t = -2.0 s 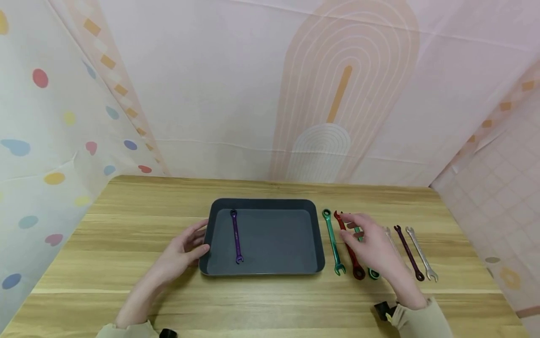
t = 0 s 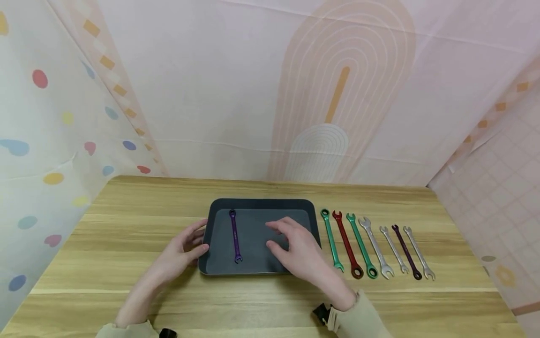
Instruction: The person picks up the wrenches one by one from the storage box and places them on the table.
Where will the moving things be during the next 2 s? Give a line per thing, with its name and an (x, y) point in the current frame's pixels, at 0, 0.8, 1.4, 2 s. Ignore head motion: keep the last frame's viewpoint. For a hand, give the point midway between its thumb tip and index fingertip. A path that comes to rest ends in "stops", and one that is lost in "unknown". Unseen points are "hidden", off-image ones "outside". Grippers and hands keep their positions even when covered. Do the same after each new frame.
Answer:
right hand: (255, 233) (229, 217) (220, 210) (219, 207)

